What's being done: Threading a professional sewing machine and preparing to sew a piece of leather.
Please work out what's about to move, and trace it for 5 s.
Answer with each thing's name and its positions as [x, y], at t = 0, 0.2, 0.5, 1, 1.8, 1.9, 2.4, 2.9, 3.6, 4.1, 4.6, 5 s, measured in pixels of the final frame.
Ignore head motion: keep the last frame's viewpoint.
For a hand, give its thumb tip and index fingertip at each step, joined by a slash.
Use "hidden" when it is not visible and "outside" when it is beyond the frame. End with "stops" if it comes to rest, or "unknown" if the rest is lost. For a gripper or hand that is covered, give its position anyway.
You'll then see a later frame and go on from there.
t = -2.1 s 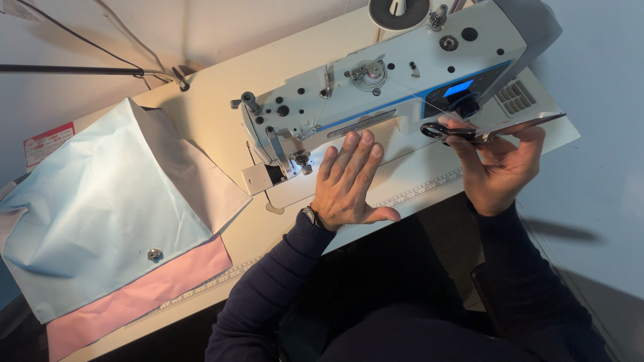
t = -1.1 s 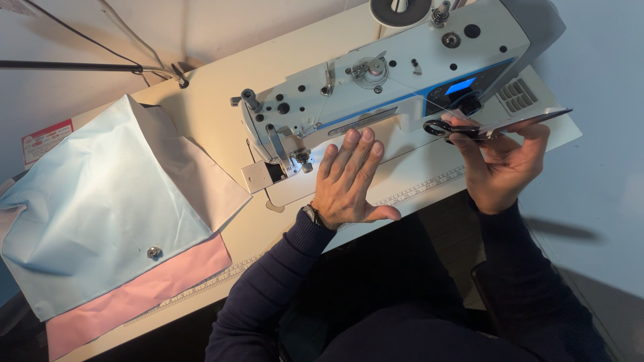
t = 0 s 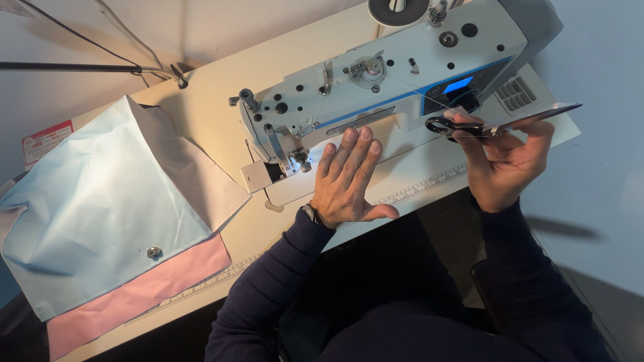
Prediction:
black-handled scissors: [492, 129] [493, 128] [494, 128] [495, 128] [492, 128] [494, 126] [494, 126] [495, 126] [495, 127] [488, 128] [462, 139] [445, 148]
right hand: [461, 131]/[506, 116] [463, 131]/[506, 119] [463, 131]/[508, 117] [465, 129]/[509, 117] [462, 130]/[505, 119] [462, 129]/[506, 119] [464, 127]/[507, 116] [464, 128]/[509, 113] [463, 128]/[507, 117] [461, 129]/[502, 119] [439, 143]/[473, 129] [425, 152]/[460, 133]

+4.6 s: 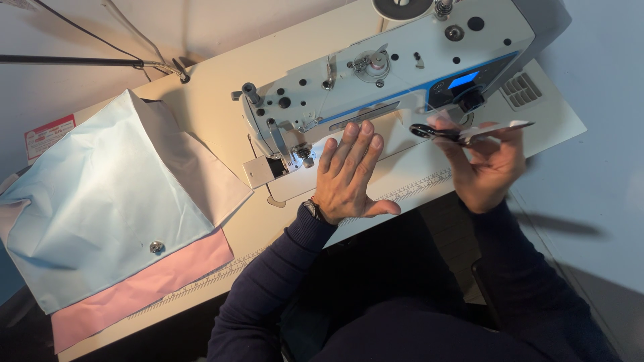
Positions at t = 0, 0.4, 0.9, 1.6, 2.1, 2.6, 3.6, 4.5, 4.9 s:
black-handled scissors: [466, 136] [448, 144] [446, 149] [451, 152] [441, 156] [441, 159] [425, 160] [432, 158] [434, 158]
right hand: [443, 140]/[477, 125] [428, 149]/[464, 130] [426, 151]/[464, 135] [432, 153]/[472, 138] [425, 156]/[464, 146] [423, 153]/[464, 145] [415, 160]/[451, 149] [419, 156]/[456, 150] [420, 152]/[458, 150]

